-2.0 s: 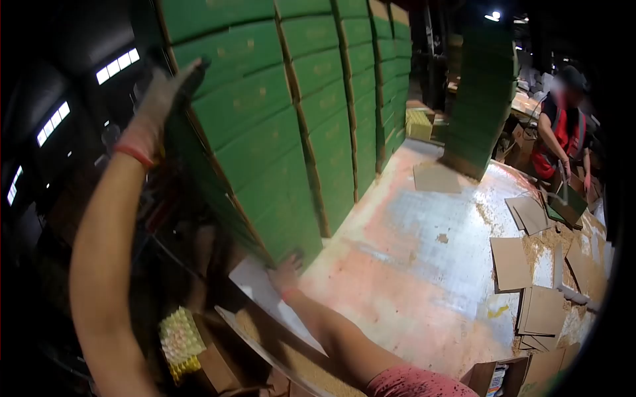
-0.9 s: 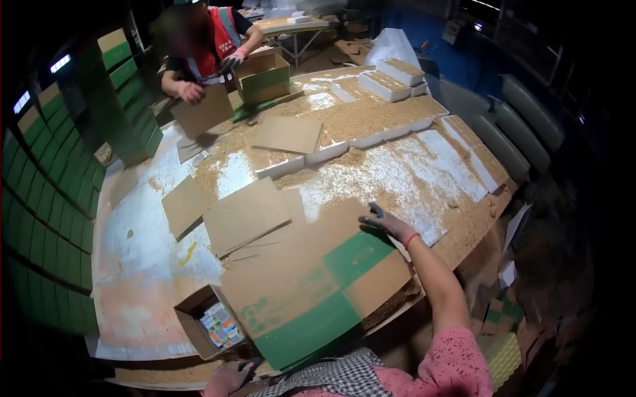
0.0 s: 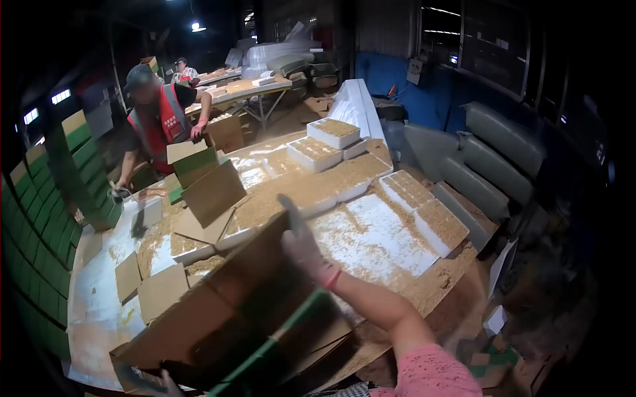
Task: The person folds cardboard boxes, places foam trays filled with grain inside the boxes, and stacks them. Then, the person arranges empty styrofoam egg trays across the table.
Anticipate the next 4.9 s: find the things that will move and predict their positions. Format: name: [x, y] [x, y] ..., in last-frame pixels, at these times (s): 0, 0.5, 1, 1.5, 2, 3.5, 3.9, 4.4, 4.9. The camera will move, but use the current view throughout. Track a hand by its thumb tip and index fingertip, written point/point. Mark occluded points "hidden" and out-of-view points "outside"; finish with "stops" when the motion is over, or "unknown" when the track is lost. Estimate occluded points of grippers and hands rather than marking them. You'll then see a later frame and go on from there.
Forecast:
green and brown cardboard box: [234, 318] [224, 328] [242, 328] [206, 336] [242, 323] [229, 343] [219, 320] [214, 336] [212, 339]
white foam tray of grain: [441, 226] [441, 226] [441, 226] [441, 226] [441, 226] [223, 313] [227, 322] hidden hidden
brown cardboard sheet: [214, 194] [214, 194] [214, 194] [214, 194] [214, 194] [214, 194] [232, 233] [202, 312] [253, 321]
left hand: [176, 370]/[151, 357] [151, 348]/[140, 335] [290, 352]/[301, 322] [177, 348]/[151, 309] [191, 332]/[183, 318] [170, 328]/[164, 294] [166, 327]/[158, 310] [160, 324]/[153, 306] [206, 360]/[174, 343]
right hand: [293, 235]/[288, 200] [280, 341]/[268, 324] [198, 253]/[194, 215] [274, 316]/[266, 294] [360, 258]/[363, 235] [260, 302]/[261, 282] [219, 239]/[215, 221] [220, 299]/[196, 314] [244, 316]/[220, 296]

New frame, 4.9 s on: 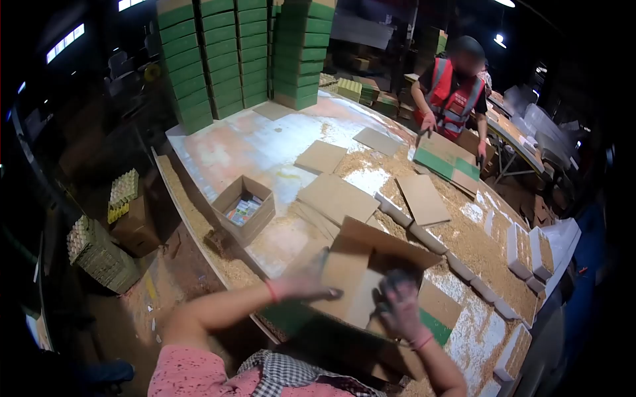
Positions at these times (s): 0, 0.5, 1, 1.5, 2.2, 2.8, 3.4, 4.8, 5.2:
green and brown cardboard box: [363, 288] [403, 292] [441, 207] [283, 163] [287, 163] [346, 206] stops
green and brown cardboard box: [415, 326] [415, 326] [415, 326] [415, 326] [415, 326] [371, 325] [448, 320] [429, 323] [440, 338]
brown cardboard sheet: [366, 296] [403, 302] [438, 230] [277, 164] [279, 166] [340, 202] stops
pile of cardboard sheets: [336, 203] [341, 207] [362, 229] [406, 256] stops
left hand: [331, 289]/[321, 246] [331, 195]/[317, 178] [347, 246]/[342, 229] [325, 243]/[337, 235] [300, 255]/[298, 225] [319, 282]/[325, 266] [402, 329]/[435, 292] [388, 332]/[414, 294] [412, 316]/[414, 303]
right hand: [400, 304]/[409, 274] [433, 315]/[426, 313] [467, 232]/[457, 224] [302, 167]/[316, 167] [299, 197]/[300, 192] [439, 336]/[466, 322] [506, 322]/[524, 300] [458, 378]/[463, 354] [473, 350]/[475, 338]

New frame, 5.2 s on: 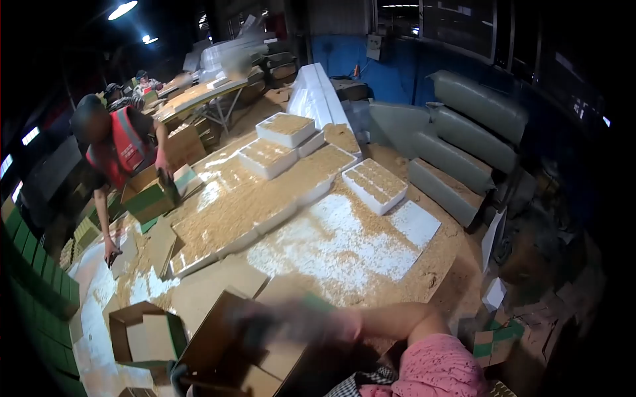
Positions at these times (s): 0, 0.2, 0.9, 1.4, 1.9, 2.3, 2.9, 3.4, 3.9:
green and brown cardboard box: [248, 347] [251, 333] [238, 336] [255, 354] [213, 368] [208, 368] [232, 370] [233, 368] [131, 341]
white foam tray of grain: [375, 185] [375, 185] [324, 214] [244, 339] [223, 371] [223, 371] [241, 375] [237, 371] hidden
brown cardboard sheet: [161, 246] [161, 246] [161, 246] [161, 246] [161, 246] [161, 247] [228, 228] [157, 232] [124, 348]
left hand: [194, 383]/[189, 369] [195, 376]/[193, 364] [189, 366]/[185, 351] [185, 367]/[171, 336] [160, 389]/[154, 372] [158, 376]/[150, 369] [166, 389]/[160, 380] [169, 388]/[159, 376] outside/[163, 391]
right hand: [290, 305]/[278, 295] [360, 188]/[372, 180] [370, 215]/[355, 215] [264, 343]/[259, 283] [206, 333]/[199, 320] [167, 248]/[158, 242] [243, 226]/[248, 205] [179, 258]/[161, 252] [237, 339]/[212, 332]

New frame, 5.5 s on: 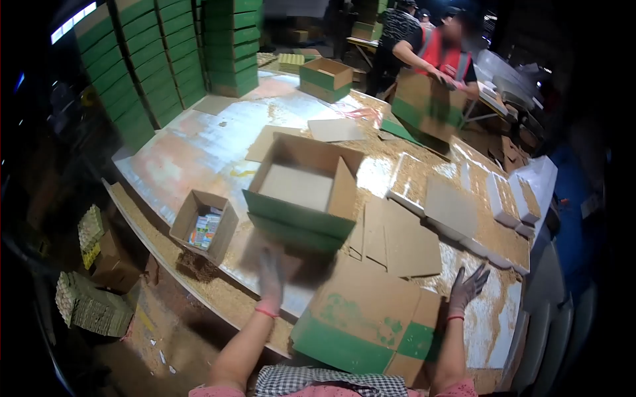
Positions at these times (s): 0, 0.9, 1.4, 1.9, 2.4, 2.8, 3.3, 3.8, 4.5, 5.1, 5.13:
green and brown cardboard box: [366, 323] [447, 320] [454, 343] [446, 314] [387, 303] [369, 288] [384, 306] [422, 345] [394, 311] [395, 310] [394, 322]
white foam tray of grain: hidden [486, 233] [486, 233] [486, 233] [486, 233] [447, 218] [496, 243] [480, 313] [379, 319] stops
brown cardboard sheet: hidden hidden hidden hidden hidden hidden hidden hidden hidden [487, 205] [459, 237]
left hand: [265, 265]/[266, 248] [409, 312]/[412, 283] [467, 376]/[479, 354] [404, 334]/[423, 289] [375, 298]/[368, 264] [358, 280]/[346, 254] [356, 282]/[363, 267] [417, 279]/[425, 259] [365, 293]/[365, 271] [363, 280]/[371, 261] [363, 280]/[370, 260]
right hand: [453, 273]/[471, 263] [502, 373]/[499, 361] [490, 282]/[509, 254] [483, 365]/[483, 334] [505, 246]/[503, 241] [476, 234]/[477, 244] [516, 270]/[509, 263] [530, 316]/[517, 281] [441, 233]/[442, 227] [470, 266]/[469, 250] [457, 293]/[450, 284]

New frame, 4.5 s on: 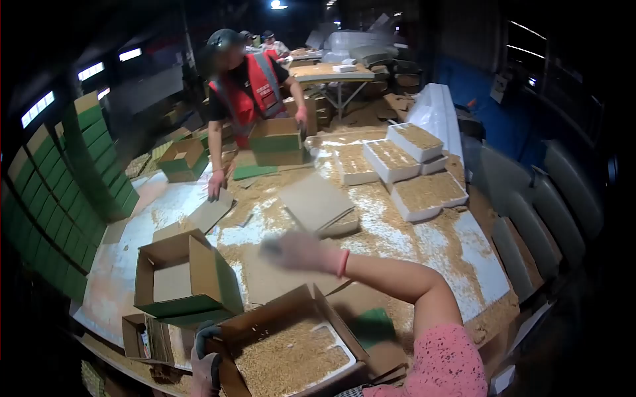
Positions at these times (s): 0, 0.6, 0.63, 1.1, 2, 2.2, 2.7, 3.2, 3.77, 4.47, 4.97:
green and brown cardboard box: [288, 347] [278, 349] [284, 360] [282, 370] [185, 257] [166, 270] [161, 264] stops
green and brown cardboard box: [370, 328] [370, 328] [370, 328] [370, 328] [370, 328] [370, 328] [333, 325] [316, 326] [345, 276] [302, 287] [292, 331]
brown cardboard sheet: hidden [201, 253] [199, 293] [273, 385] [166, 262] [143, 277] [157, 268] stops
left hand: [217, 351]/[217, 332] [217, 340]/[219, 322] [217, 340]/[218, 322] [244, 376]/[225, 350] [166, 310]/[145, 293] [169, 321]/[141, 305] [246, 353]/[223, 342] [298, 385]/[271, 360] [399, 364]/[408, 344] [246, 361]/[240, 334] [254, 340]/[248, 322]
right hand: [270, 266]/[279, 255] [292, 290]/[269, 281] [293, 323]/[267, 321] [329, 347]/[312, 326] [229, 241]/[229, 238] [206, 246]/[202, 249] [384, 276]/[391, 250] [383, 348]/[378, 328] [361, 215]/[361, 177] [389, 345]/[381, 305] [427, 203]/[432, 189]

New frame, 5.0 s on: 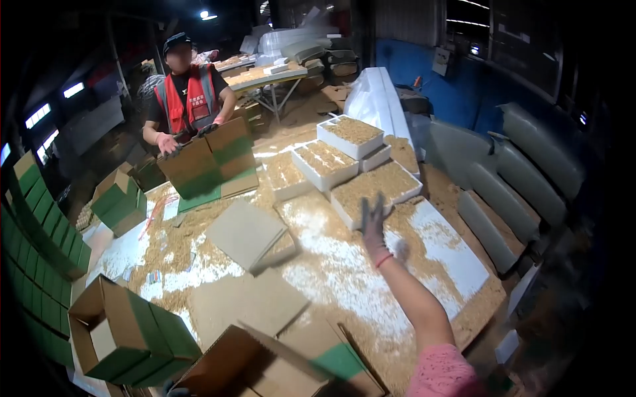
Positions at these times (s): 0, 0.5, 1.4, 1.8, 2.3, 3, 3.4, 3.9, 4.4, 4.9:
green and brown cardboard box: [253, 372] [249, 362] [288, 390] [259, 395] [255, 384] [255, 384] [255, 384] [255, 384] [258, 376] [198, 239]
white foam tray of grain: [363, 201] [358, 199] [271, 388] [262, 396] [262, 396] [262, 396] [262, 396] hidden hidden hidden
brown cardboard sheet: [245, 233] [245, 233] [245, 233] [245, 233] [237, 245] [370, 251] [346, 221] [246, 396] [252, 389] [175, 286]
left hand: outside/[185, 391] outside/[183, 384] outside/[192, 381] outside/[172, 392] [178, 277]/[167, 267] [203, 262]/[191, 259] [204, 338]/[200, 321] outside outside/[197, 396] [105, 385]/[92, 373]
right hand: [369, 212]/[373, 195] [360, 208]/[377, 213] outside/[313, 368] [268, 391]/[273, 384] [259, 276]/[246, 265] [375, 282]/[379, 277] [374, 267]/[379, 248] outside [267, 365]/[253, 330] [233, 255]/[215, 256]

